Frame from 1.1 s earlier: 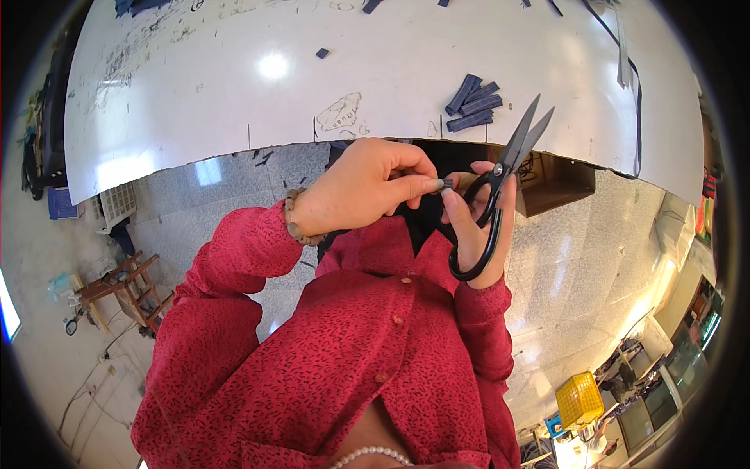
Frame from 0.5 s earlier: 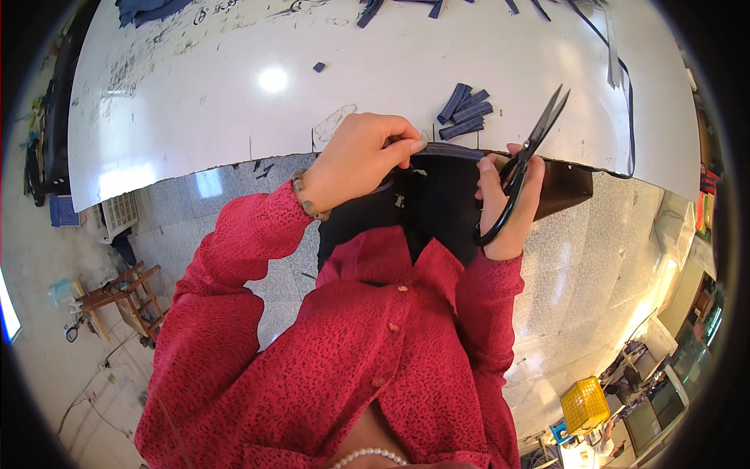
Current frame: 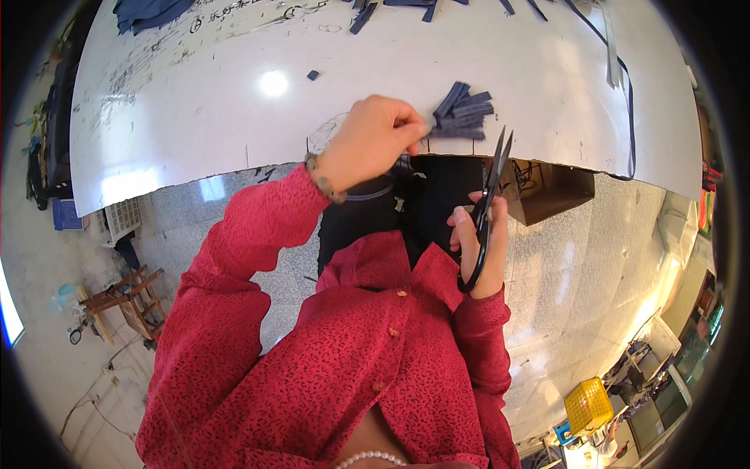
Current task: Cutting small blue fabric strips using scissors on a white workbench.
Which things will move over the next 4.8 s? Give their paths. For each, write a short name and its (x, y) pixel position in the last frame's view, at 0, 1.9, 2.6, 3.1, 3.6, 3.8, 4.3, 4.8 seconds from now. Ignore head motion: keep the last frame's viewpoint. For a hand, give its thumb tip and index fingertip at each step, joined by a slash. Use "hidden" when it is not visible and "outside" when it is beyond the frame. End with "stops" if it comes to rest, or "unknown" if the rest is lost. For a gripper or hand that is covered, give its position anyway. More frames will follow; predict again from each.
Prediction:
black scissors: (486, 206) (443, 230) (439, 209) (506, 196) (525, 178) (532, 165) (458, 203) (458, 203)
bunch of long blue fabric strips: (436, 132) (429, 148) (422, 149) (448, 193) (442, 186) (447, 163) (434, 149) (432, 148)
left hand: (423, 128)/(420, 137) (415, 141)/(411, 148) (414, 142)/(409, 149) (436, 185)/(437, 191) (416, 187)/(420, 186) (418, 161)/(421, 161) (414, 149)/(410, 152) (414, 147)/(409, 151)
right hand: (457, 212)/(471, 197) (425, 242)/(431, 228) (414, 208)/(429, 210) (456, 213)/(482, 187) (480, 185)/(506, 164) (488, 168)/(514, 151) (438, 208)/(448, 200) (442, 205)/(445, 202)

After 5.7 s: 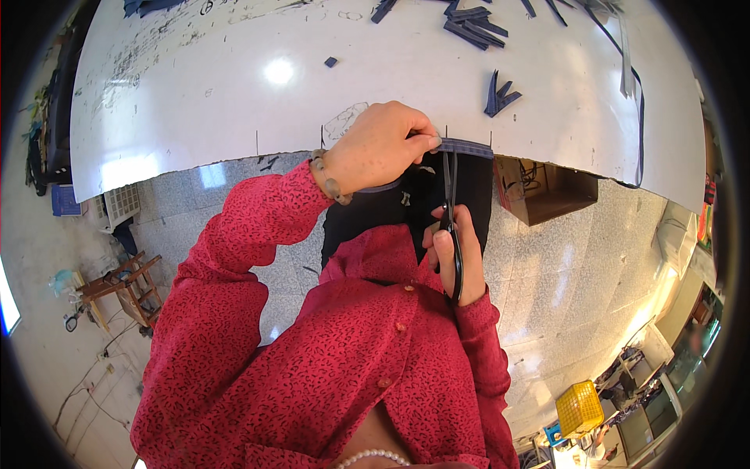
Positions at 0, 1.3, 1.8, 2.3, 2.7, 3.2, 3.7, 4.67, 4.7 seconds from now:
black scissors: (451, 223) (520, 187) (540, 172) (531, 160) (518, 190) (452, 232) (452, 208) (509, 187) (509, 187)
bunch of long blue fabric strips: (446, 145) (449, 194) (458, 170) (458, 154) (453, 143) (451, 143) (449, 144) (458, 190) (458, 191)
left hand: (433, 143)/(428, 145) (431, 196)/(436, 193) (428, 174)/(439, 157) (433, 153)/(427, 153) (434, 143)/(430, 139) (436, 142)/(424, 146) (436, 141)/(426, 146) (443, 194)/(447, 197) (444, 195)/(448, 197)
right hand: (436, 230)/(437, 216) (468, 200)/(499, 175) (492, 178)/(520, 160) (492, 163)/(521, 148) (484, 183)/(513, 173) (437, 254)/(439, 232) (428, 220)/(442, 209) (455, 200)/(488, 172) (455, 200)/(488, 173)

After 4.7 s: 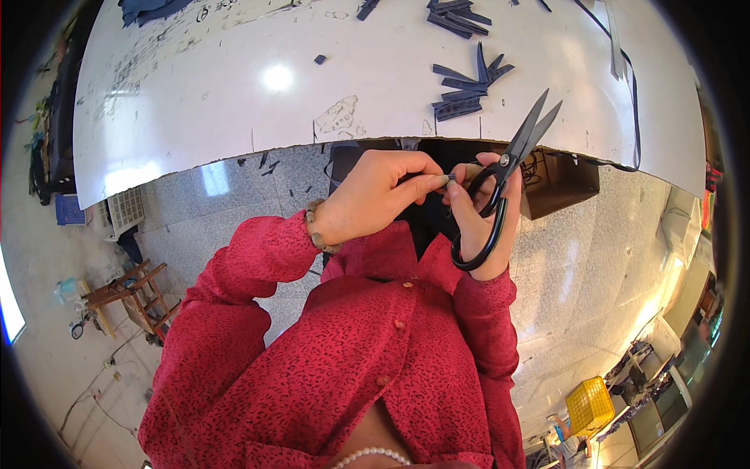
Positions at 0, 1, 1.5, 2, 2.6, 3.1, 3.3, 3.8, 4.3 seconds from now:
black scissors: (502, 171) (535, 173) (531, 181) (533, 181) (524, 184) (524, 182) (529, 178) (523, 180) (534, 185)
bunch of long blue fabric strips: (450, 177) (453, 173) (469, 181) (467, 182) stops
left hand: (436, 181)/(440, 184) (428, 181)/(437, 154) (456, 191)/(454, 177) (449, 189)/(447, 183) (446, 184)/(454, 177) (443, 184)/(449, 177) (445, 189)/(448, 182) (445, 187)/(447, 182) (447, 194)/(447, 187)
right hand: (448, 187)/(480, 158) (482, 185)/(515, 156) (477, 195)/(514, 162) (477, 194)/(514, 161) (468, 197)/(506, 167) (470, 194)/(505, 166) (474, 190)/(508, 163) (468, 191)/(502, 163) (474, 194)/(512, 164)

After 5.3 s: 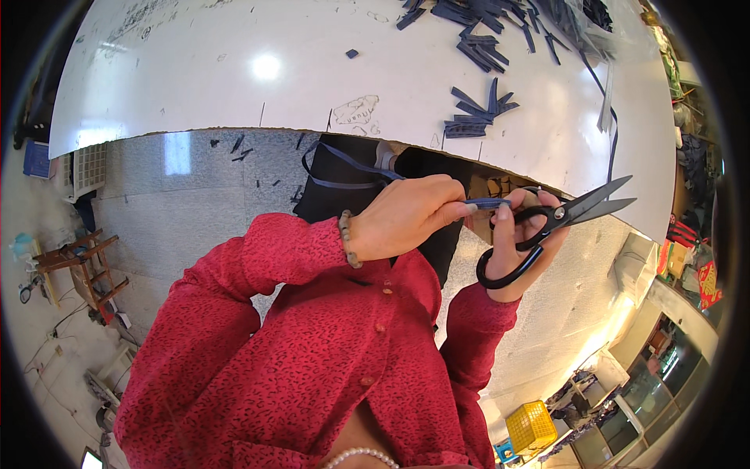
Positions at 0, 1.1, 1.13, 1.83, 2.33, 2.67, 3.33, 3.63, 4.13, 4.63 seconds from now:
black scissors: (553, 219) (559, 230) (559, 227) (510, 175) (516, 182) (466, 205) (455, 204) (458, 205) (441, 230) (437, 222)
bunch of long blue fabric strips: (482, 203) (467, 194) (467, 194) (450, 155) (447, 149) stops
left hand: (463, 211)/(454, 205) (435, 191)/(445, 185) (433, 190)/(442, 187) (429, 147)/(424, 143) (428, 143)/(420, 140) stops
right hand: (500, 208)/(541, 193) (502, 212)/(545, 198) (500, 211)/(544, 197) (479, 168)/(508, 163) (482, 171)/(513, 168) (445, 206)/(452, 201) (441, 201)/(443, 202) (445, 202)/(444, 201) (427, 243)/(427, 229) (418, 222)/(424, 218)

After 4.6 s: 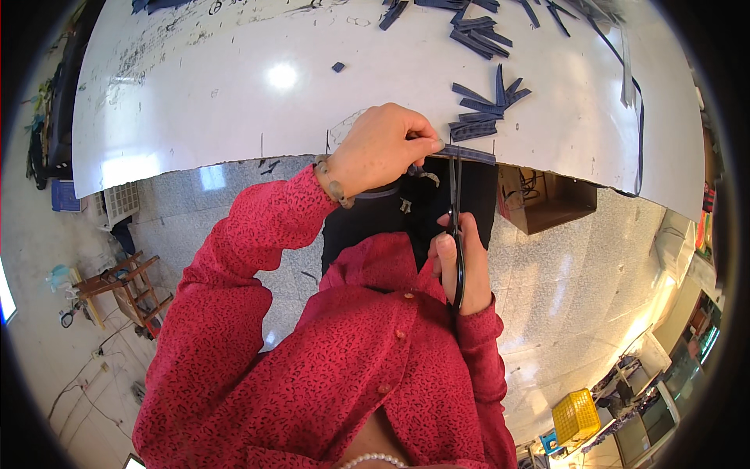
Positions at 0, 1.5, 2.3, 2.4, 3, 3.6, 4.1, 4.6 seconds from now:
black scissors: (456, 230) (564, 196) (567, 194) (565, 194) (555, 178) (553, 172) (553, 180) (554, 189)
bunch of long blue fabric strips: (451, 151) (493, 135) (471, 194) (468, 196) (459, 169) (467, 161) (465, 176) (474, 193)
left hand: (435, 146)/(430, 149) (513, 114)/(513, 117) (453, 212)/(453, 183) (456, 213)/(456, 191) (428, 164)/(433, 160) (438, 162)/(437, 155) (450, 179)/(448, 173) (450, 210)/(451, 196)
right hand: (433, 234)/(444, 225) (515, 199)/(545, 172) (506, 205)/(545, 171) (505, 204)/(545, 170) (504, 181)/(538, 159) (505, 174)/(536, 155) (498, 187)/(533, 159) (492, 200)/(530, 167)

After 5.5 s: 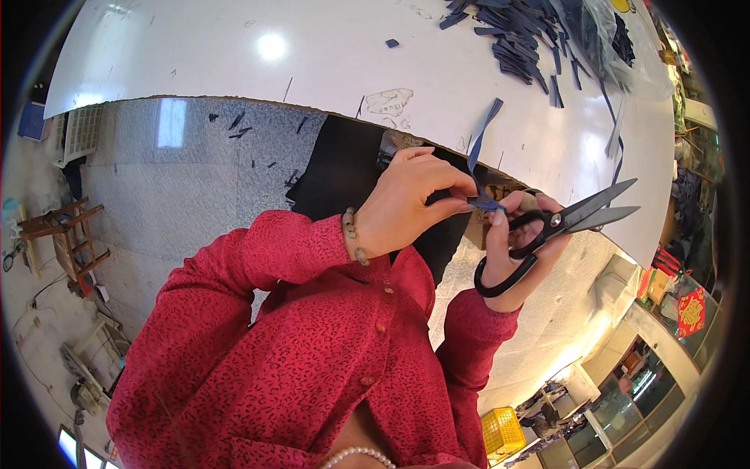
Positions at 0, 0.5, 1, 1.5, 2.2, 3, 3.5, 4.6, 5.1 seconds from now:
black scissors: (551, 226) (554, 235) (564, 229) (558, 210) (521, 183) (454, 227) (448, 226) (467, 203) (514, 194)
bunch of long blue fabric strips: (483, 202) (489, 200) (487, 188) (478, 176) (468, 159) (462, 153) (461, 154) (460, 160) (464, 185)
left hand: (460, 209)/(469, 190) (470, 199)/(481, 188) (462, 189)/(473, 177) (449, 170)/(455, 164) (454, 154)/(448, 148) (450, 147)/(441, 145) (451, 147)/(443, 146) (455, 156)/(450, 157) (453, 189)/(458, 186)
right hand: (498, 216)/(540, 196) (498, 218)/(543, 200) (510, 205)/(555, 196) (508, 193)/(546, 184) (497, 176)/(525, 174) (440, 239)/(442, 222) (436, 236)/(431, 224) (442, 205)/(453, 200) (466, 196)/(498, 178)

